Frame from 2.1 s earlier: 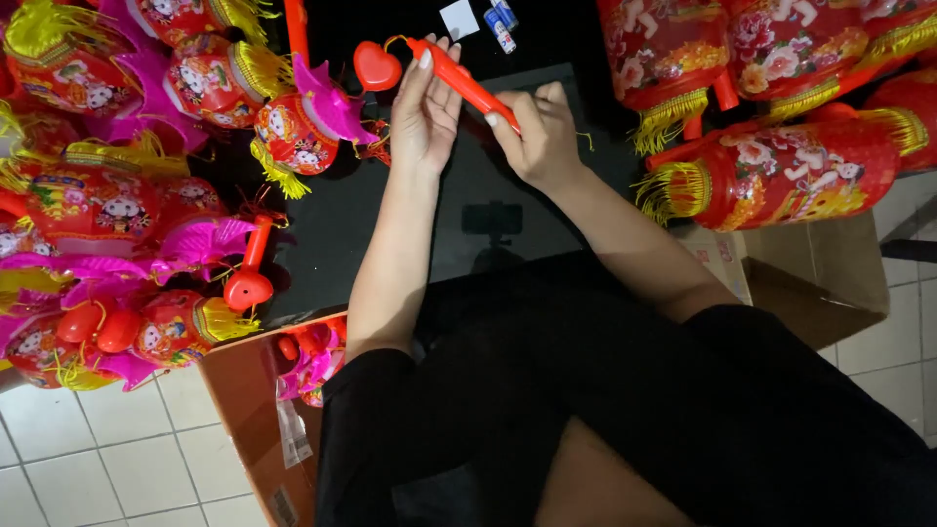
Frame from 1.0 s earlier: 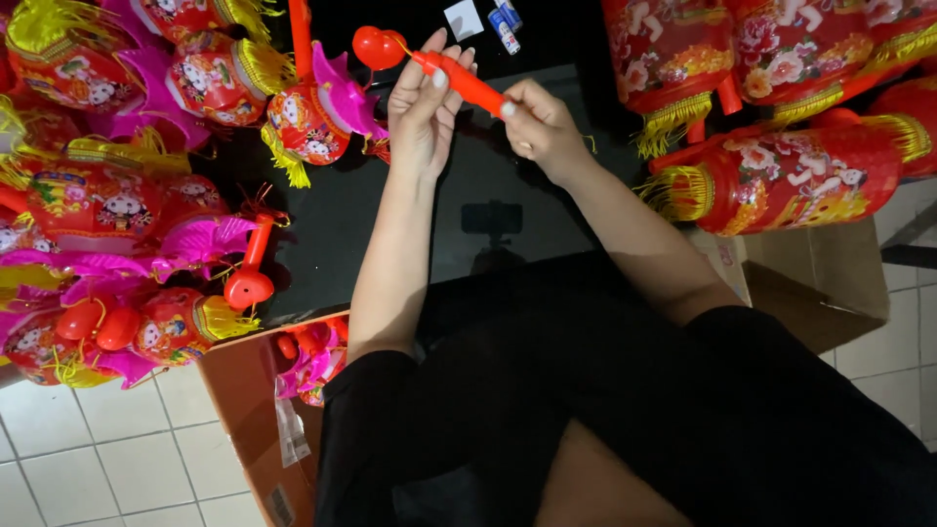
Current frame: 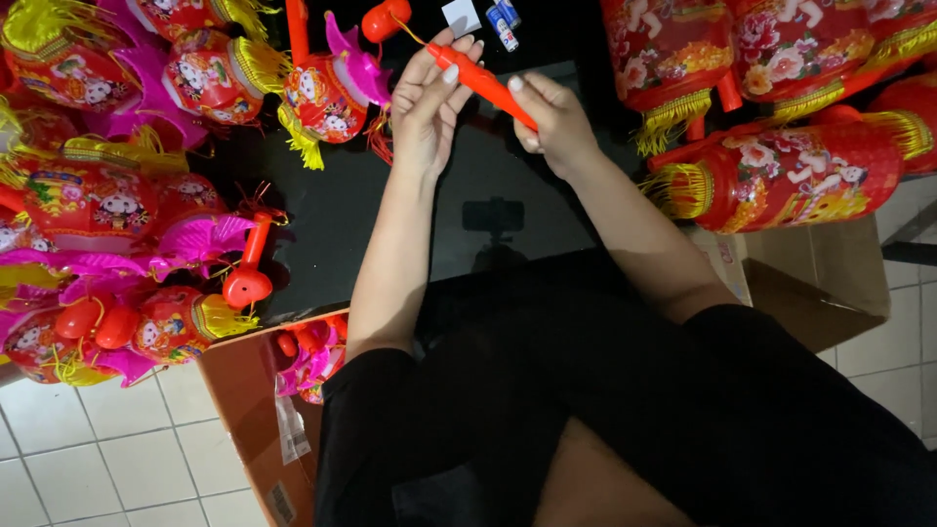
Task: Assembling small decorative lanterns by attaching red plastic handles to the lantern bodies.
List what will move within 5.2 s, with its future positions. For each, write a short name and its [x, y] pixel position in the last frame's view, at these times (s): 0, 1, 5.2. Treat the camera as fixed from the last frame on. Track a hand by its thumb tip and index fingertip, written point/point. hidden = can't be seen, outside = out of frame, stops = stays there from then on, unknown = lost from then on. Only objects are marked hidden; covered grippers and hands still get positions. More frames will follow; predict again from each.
small red lantern with pink roof: [328, 97] [331, 95] [231, 286]
left hand: [455, 74]/[451, 33] [469, 84]/[461, 57] unknown
right hand: [511, 81]/[517, 107] [498, 108]/[494, 93] unknown

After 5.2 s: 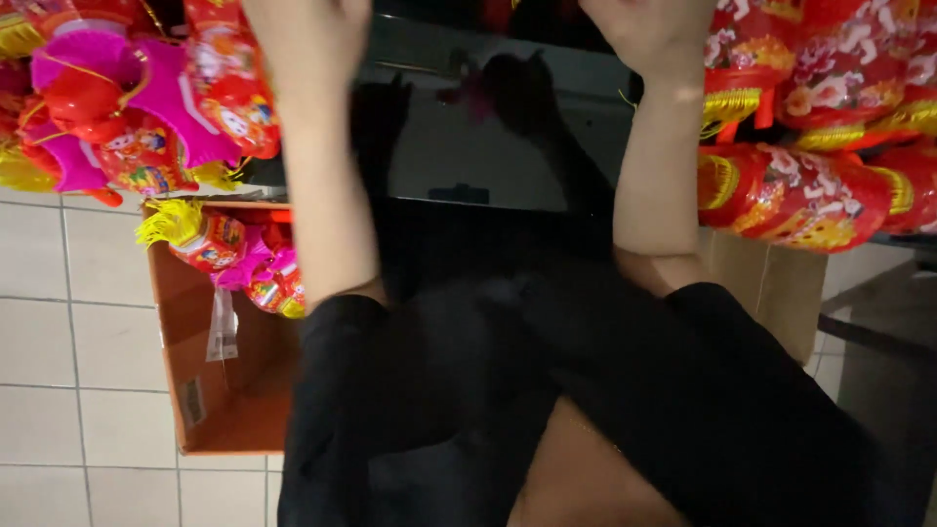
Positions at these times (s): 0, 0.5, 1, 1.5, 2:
small red lantern with pink roof: hidden hidden hidden [560, 41] [538, 65]
red plastic lantern handle: hidden hidden [523, 3] outside outside

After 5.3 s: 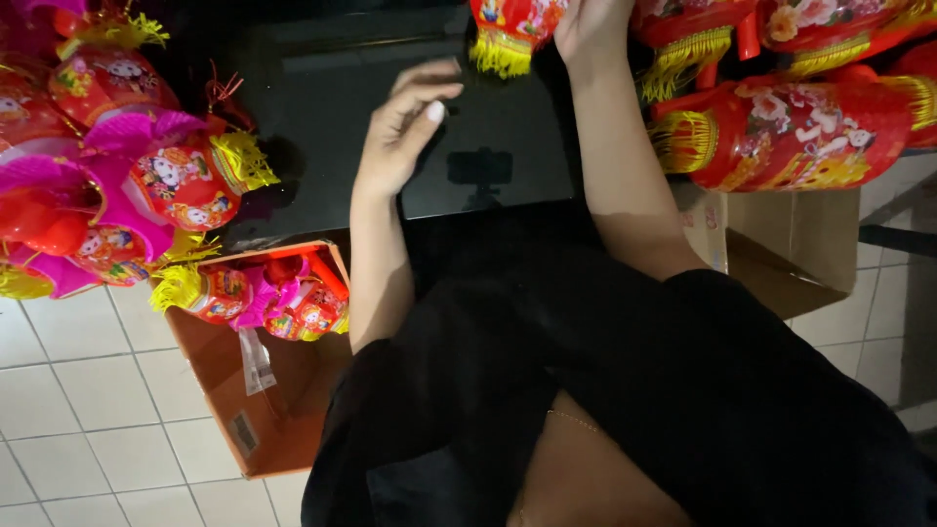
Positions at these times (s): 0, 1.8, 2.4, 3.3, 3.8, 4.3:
small red lantern with pink roof: [515, 18] [416, 30] [389, 11] [345, 27] stops
red plastic lantern handle: hidden hidden [531, 23] outside outside outside
left hand: [443, 108]/[462, 91] [391, 44]/outside [325, 10]/outside outside outside outside
right hand: [653, 43]/[645, 8] [629, 41]/[558, 4] [518, 91]/[484, 104] outside outside/[570, 25] [552, 2]/outside

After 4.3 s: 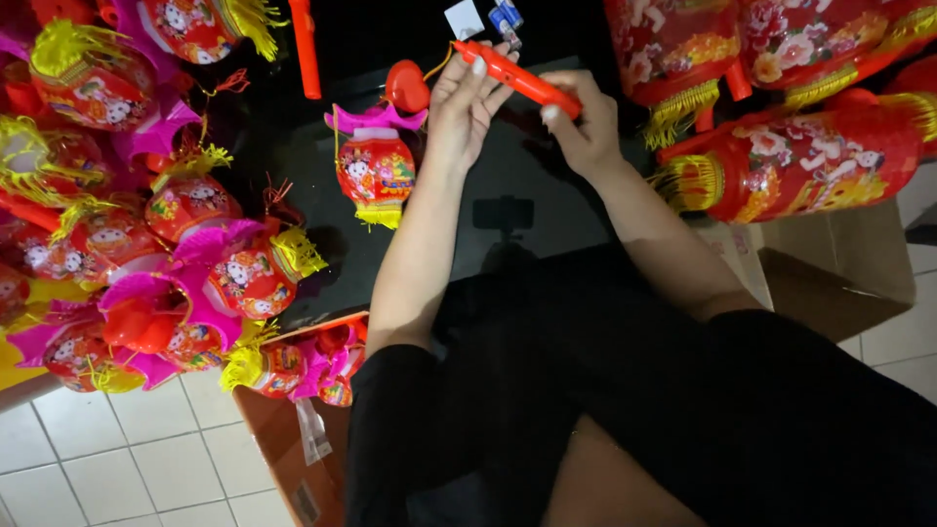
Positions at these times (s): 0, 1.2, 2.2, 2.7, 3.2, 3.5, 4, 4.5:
red plastic lantern handle: [515, 78] [509, 74] [522, 78] [486, 87] stops
blue and white battery: [498, 21] [498, 21] [498, 21] [498, 21] [502, 14] [505, 10] [510, 3] [510, 3]
left hand: [479, 67]/[489, 45] [478, 64]/[481, 44] [463, 58]/[469, 55] [453, 56]/[480, 46] [446, 43]/[498, 62] [447, 42]/[494, 56] [453, 44]/[490, 51] [459, 46]/[481, 61]
right hand: [548, 103]/[543, 82] [559, 91]/[544, 74] [551, 99]/[556, 74] [514, 102]/[518, 98] [486, 14]/outside [492, 49]/[502, 27] outside [497, 6]/outside

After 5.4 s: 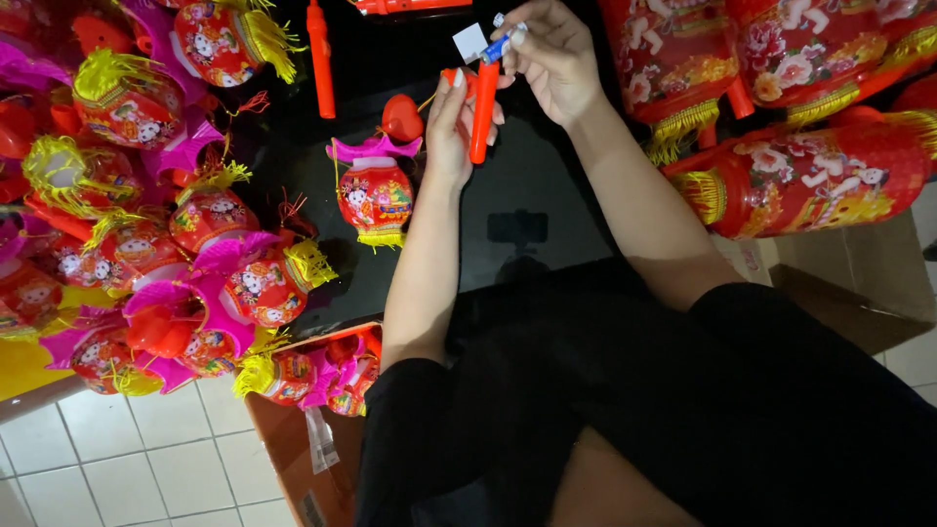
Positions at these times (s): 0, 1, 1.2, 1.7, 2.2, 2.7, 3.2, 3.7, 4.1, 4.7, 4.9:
red plastic lantern handle: [483, 110] [485, 117] [483, 116] [486, 113] [486, 113] [484, 115] [480, 87] [464, 101] [468, 84] stops
blue and white battery: [499, 21] [499, 21] [499, 21] [507, 30] [512, 36] [492, 63] hidden hidden hidden hidden hidden
blue and white battery: [512, 35] [506, 30] [493, 62] hidden hidden hidden hidden hidden hidden hidden hidden
left hand: [460, 79]/[476, 87] [472, 82]/[481, 85] [468, 80]/[481, 80] [470, 80]/[481, 82] [471, 80]/[480, 82] [469, 80]/[481, 78] [449, 74]/[454, 60] [428, 72]/[435, 60] [434, 73]/[440, 55] [442, 69]/[442, 44] [445, 69]/[446, 46]
right hand: [511, 38]/[513, 26] [508, 34]/[507, 18] [495, 56]/[485, 51] [510, 60]/[489, 32] [511, 30]/[513, 3] [493, 56]/[492, 54] [486, 60]/[477, 56] [457, 110]/[449, 87] [472, 92]/[460, 70] stops

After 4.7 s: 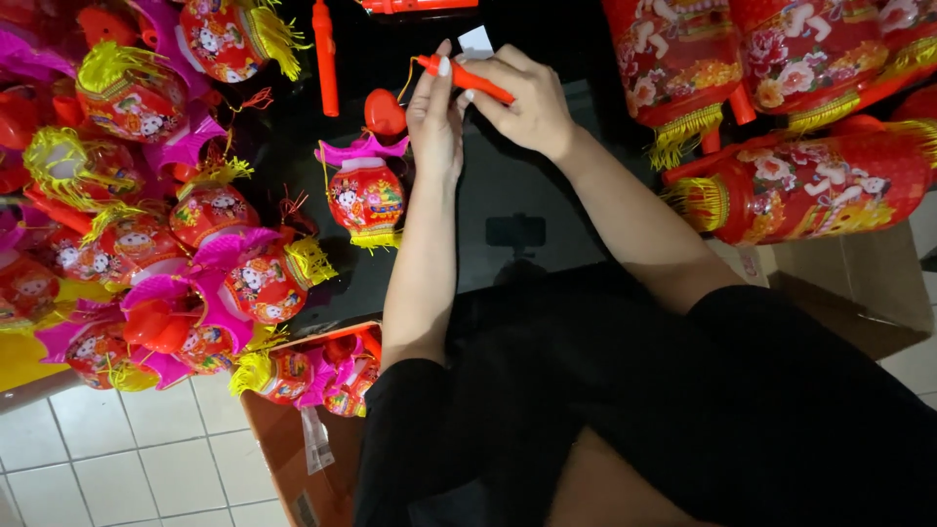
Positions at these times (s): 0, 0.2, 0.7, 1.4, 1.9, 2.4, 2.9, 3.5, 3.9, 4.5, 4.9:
small red lantern with pink roof: [365, 195] [365, 195] [365, 195] [365, 195] [365, 195] [365, 195] [365, 195] [365, 195] [365, 195] [395, 100] [418, 84]
red plastic lantern handle: [471, 82] [471, 82] [495, 92] [488, 94] [487, 93] [484, 92] [491, 94] [478, 87] [490, 95] [511, 44] [541, 16]
left hand: [445, 70]/[445, 45] [448, 70]/[449, 47] [464, 78]/[461, 63] [466, 74]/[459, 50] [461, 79]/[453, 55] [458, 79]/[454, 63] [460, 82]/[455, 56] [454, 80]/[452, 52] [462, 85]/[455, 58] [427, 90]/[354, 40] [382, 51]/[419, 49]
right hand: [474, 85]/[461, 59] [474, 87]/[461, 65] [490, 69]/[489, 67] [478, 101]/[485, 86] [475, 100]/[487, 81] [473, 101]/[480, 85] [479, 84]/[481, 93] [469, 98]/[479, 78] [489, 79]/[484, 94] [507, 48]/[498, 40] [550, 7]/[515, 31]

